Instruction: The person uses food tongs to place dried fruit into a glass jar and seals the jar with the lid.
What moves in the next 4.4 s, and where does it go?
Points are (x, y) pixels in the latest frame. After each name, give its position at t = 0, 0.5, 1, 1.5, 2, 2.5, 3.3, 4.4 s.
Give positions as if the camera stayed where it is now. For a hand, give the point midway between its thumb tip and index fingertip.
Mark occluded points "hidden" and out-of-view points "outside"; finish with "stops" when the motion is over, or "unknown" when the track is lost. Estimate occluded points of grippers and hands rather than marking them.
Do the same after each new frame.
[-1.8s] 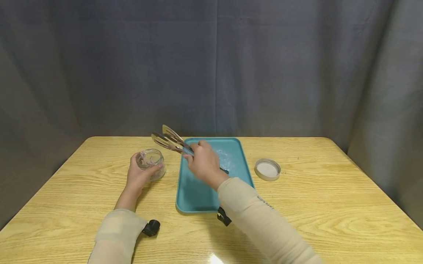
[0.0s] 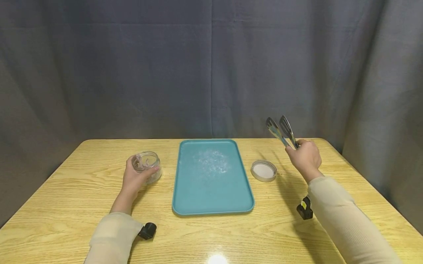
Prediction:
metal food tongs: (292, 145) (296, 157) (297, 161) (295, 165) stops
right hand: (289, 144) (292, 156) (293, 162) (292, 167) (292, 169) (291, 168) (281, 147) (259, 169)

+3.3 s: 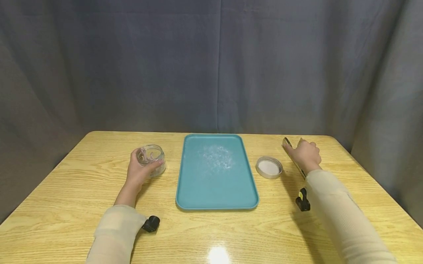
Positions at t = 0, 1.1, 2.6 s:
glass jar: (151, 160) (152, 160) (166, 150)
round jar lid: (269, 167) (268, 166) (273, 150)
left hand: (156, 153) (156, 153) (170, 144)
right hand: (287, 145) (264, 166) (270, 148)

